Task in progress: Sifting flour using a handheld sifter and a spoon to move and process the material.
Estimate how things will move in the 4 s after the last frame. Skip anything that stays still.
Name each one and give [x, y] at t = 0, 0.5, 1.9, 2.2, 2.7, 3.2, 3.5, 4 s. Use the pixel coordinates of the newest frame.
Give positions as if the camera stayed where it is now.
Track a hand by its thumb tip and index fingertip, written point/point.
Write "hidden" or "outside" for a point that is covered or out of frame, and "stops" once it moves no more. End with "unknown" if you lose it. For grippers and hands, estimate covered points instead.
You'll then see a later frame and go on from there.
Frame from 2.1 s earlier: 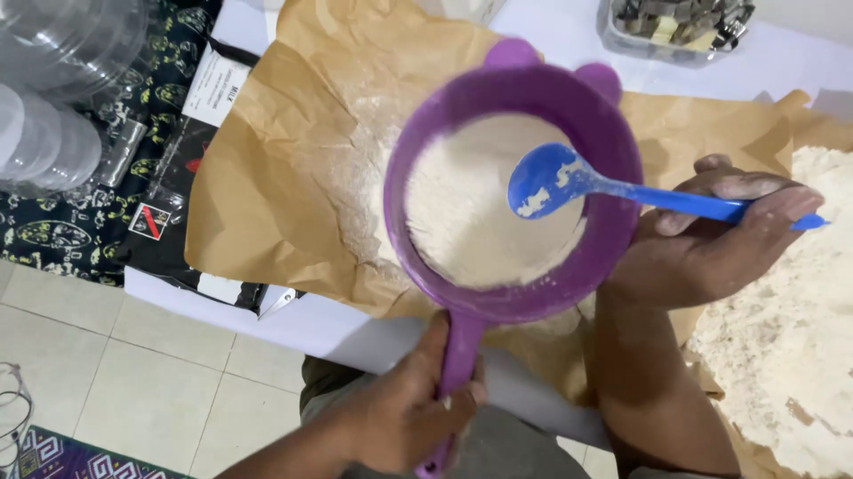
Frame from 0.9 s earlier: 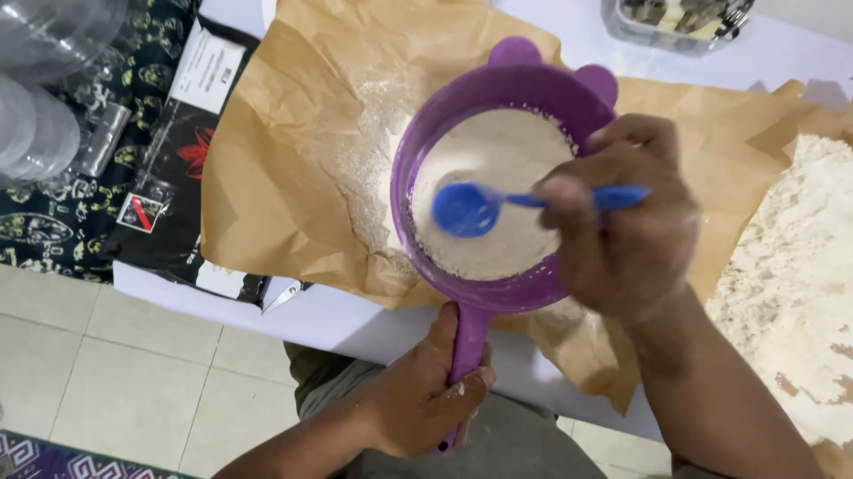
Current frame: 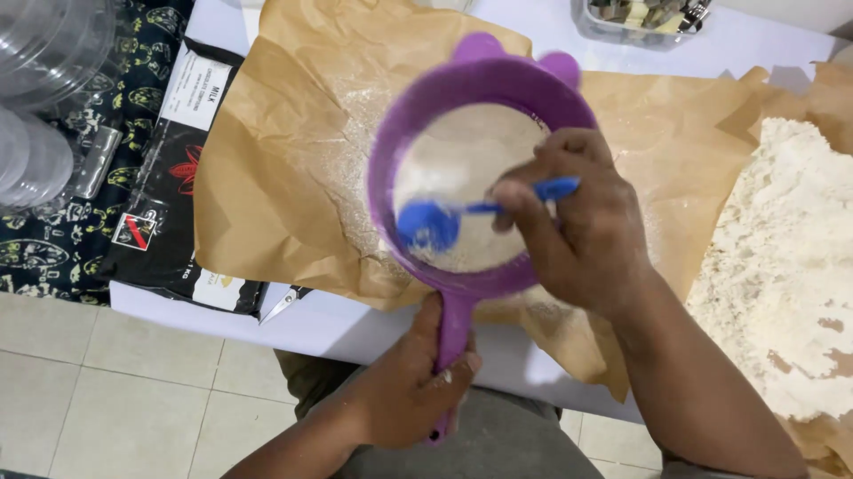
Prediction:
purple handheld sifter: [480, 186] [486, 179] [458, 192] [445, 165] [492, 168] [501, 142] [489, 145] [507, 153]
blue plastic spoon: [480, 208] [487, 194] [457, 245] [451, 185] [489, 149] [568, 195] [535, 93] [508, 237]
left hand: [475, 359]/[465, 343] [480, 345]/[471, 327] [454, 358]/[454, 325] [426, 344]/[431, 311] [444, 342]/[439, 325] [444, 311]/[434, 295] [431, 314]/[419, 303] [445, 326]/[449, 301]
right hand: [515, 182]/[515, 203] [520, 146]/[521, 181] [469, 226]/[482, 242] [497, 223]/[483, 225] [541, 122]/[540, 136] [591, 192]/[578, 215] [558, 131]/[544, 141] [532, 267]/[525, 260]

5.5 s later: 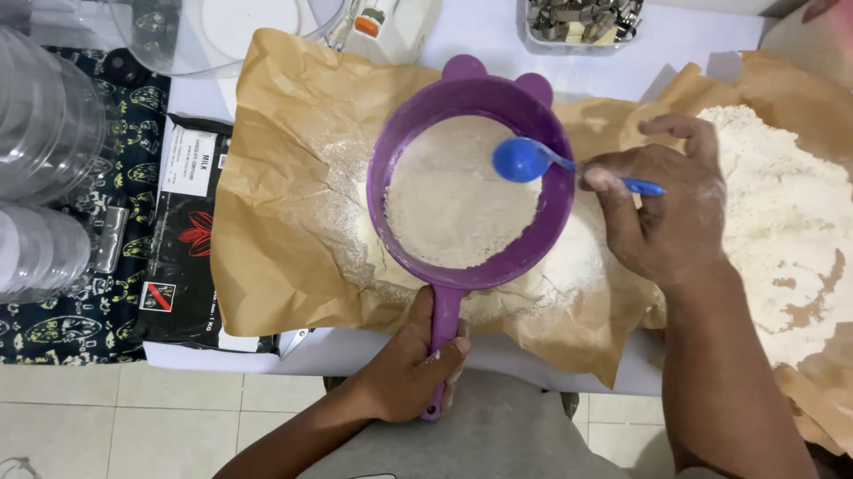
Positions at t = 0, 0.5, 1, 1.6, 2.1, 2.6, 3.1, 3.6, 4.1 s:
purple handheld sifter: [467, 192] [477, 200] [495, 214] [490, 211] [506, 216] [468, 206] [470, 194] [479, 196] [488, 200]
blue plastic spoon: [570, 166] [569, 161] [503, 180] [511, 192] [500, 237] [510, 280] [578, 200] [545, 143] [515, 190]
left hand: [468, 342]/[461, 326] [466, 351]/[457, 341] [475, 365]/[466, 350] [472, 364]/[464, 351] [485, 370]/[482, 347] [476, 353]/[465, 340] [470, 343]/[461, 332] [479, 343]/[469, 330] [482, 352]/[472, 340]
right hand: [590, 178]/[587, 183] [585, 186]/[577, 198] [530, 187]/[519, 208] [539, 208]/[528, 221] [535, 252]/[519, 253] [540, 293]/[523, 288] [604, 208]/[582, 223] [563, 159]/[556, 160] [551, 193]/[532, 212]

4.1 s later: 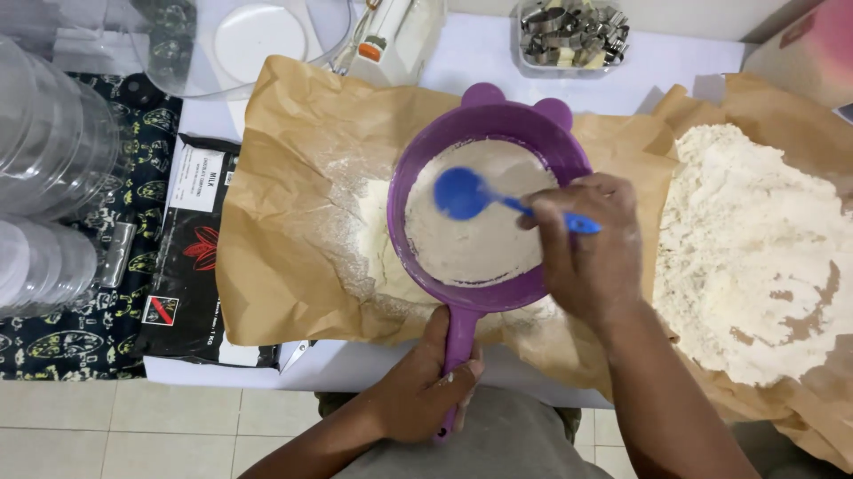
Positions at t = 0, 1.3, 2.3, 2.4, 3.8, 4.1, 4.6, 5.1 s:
purple handheld sifter: [485, 213] [499, 218] [440, 191] [443, 193] [467, 207] [469, 213] [476, 209] [480, 217]
blue plastic spoon: [510, 202] [496, 220] [503, 235] [530, 212] [488, 246] [487, 220] [557, 198] [518, 231]
left hand: [480, 362]/[470, 351] [486, 368]/[480, 353] [450, 337]/[445, 317] [452, 341]/[444, 326] [470, 353]/[461, 340] [468, 349]/[456, 339] [471, 354]/[456, 345] [474, 367]/[463, 352]
right hand: [545, 204]/[528, 223] [529, 221]/[515, 232] [532, 259]/[519, 259] [553, 238]/[538, 239] [508, 232]/[493, 248] [536, 193]/[503, 209] [597, 213]/[577, 207] [534, 243]/[535, 247]

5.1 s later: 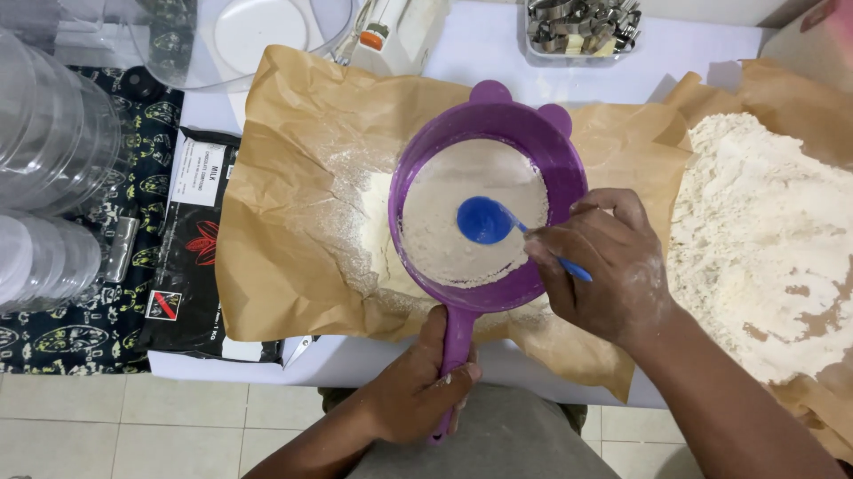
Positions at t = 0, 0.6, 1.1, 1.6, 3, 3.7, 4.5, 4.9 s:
purple handheld sifter: [482, 214] [480, 206] [518, 229] [602, 230] [383, 138] [463, 213] [442, 188] [479, 209]
blue plastic spoon: [521, 229] [535, 255] [612, 195] [661, 260] [656, 213] [669, 188] [673, 212] [709, 210]
left hand: [477, 368]/[465, 352] [474, 361]/[460, 351] [495, 383]/[494, 356] [517, 391]/[526, 338] [373, 286]/[398, 262] [437, 330]/[454, 321] [436, 329]/[455, 320] [441, 340]/[461, 326]
right hand: [537, 241]/[538, 245] [564, 257]/[555, 277] [673, 179]/[650, 190] [734, 229]/[720, 183] [708, 264]/[683, 233] [688, 284]/[675, 234] [681, 306]/[676, 266] [719, 307]/[709, 265]

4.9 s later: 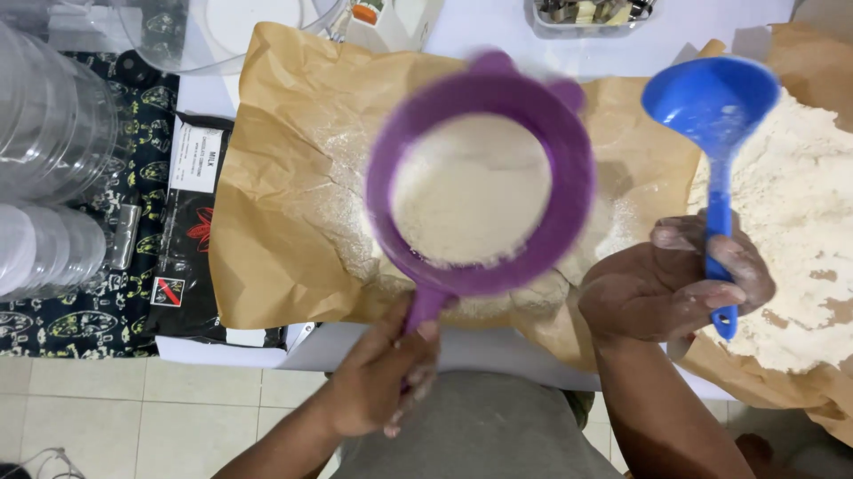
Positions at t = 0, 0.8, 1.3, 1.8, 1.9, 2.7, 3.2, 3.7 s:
purple handheld sifter: [476, 192] [435, 189] [429, 166] [453, 166] [448, 168] [454, 173] [483, 181] [506, 208]
blue plastic spoon: [720, 190] outside outside outside outside [822, 292] outside hidden
left hand: [436, 328]/[458, 313] [419, 310]/[438, 286] [428, 305]/[436, 268] [450, 316]/[455, 275] [446, 319]/[449, 278] [451, 321]/[458, 283] [471, 328]/[479, 290] [489, 352]/[493, 319]
right hand: [727, 295]/[718, 249] [793, 391]/[793, 393] outside outside outside outside/[852, 295] outside unknown

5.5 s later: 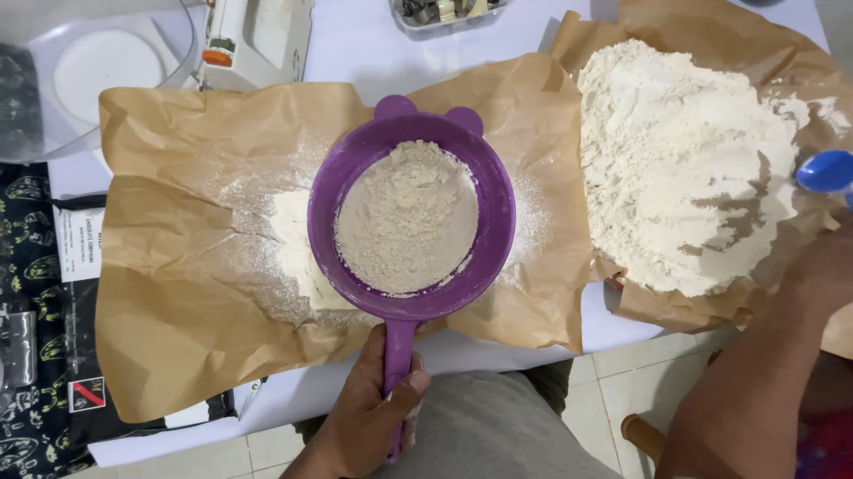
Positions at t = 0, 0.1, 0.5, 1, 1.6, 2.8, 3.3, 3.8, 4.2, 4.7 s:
purple handheld sifter: [409, 222] [409, 222] [404, 224] [411, 224] [413, 226] [435, 240] [418, 236] [410, 235] [424, 235] [425, 237]
blue plastic spoon: [842, 189] [831, 192] [771, 173] [739, 196] [738, 195] [629, 166] [499, 234] [671, 224] [767, 218] [726, 211]
left hand: [425, 372]/[425, 341] [425, 373]/[428, 335] [423, 373]/[423, 332] [427, 373]/[425, 342] [427, 374]/[425, 337] [442, 382]/[444, 345] [429, 372]/[434, 335] [423, 377]/[424, 333] [427, 376]/[431, 335] [431, 381]/[434, 340]
right hand: outside/[828, 206] [814, 203]/[821, 215] [799, 195]/[778, 191] [807, 196]/[769, 201] [795, 194]/[777, 192] [744, 122]/[685, 139] [559, 323]/[520, 282] unknown

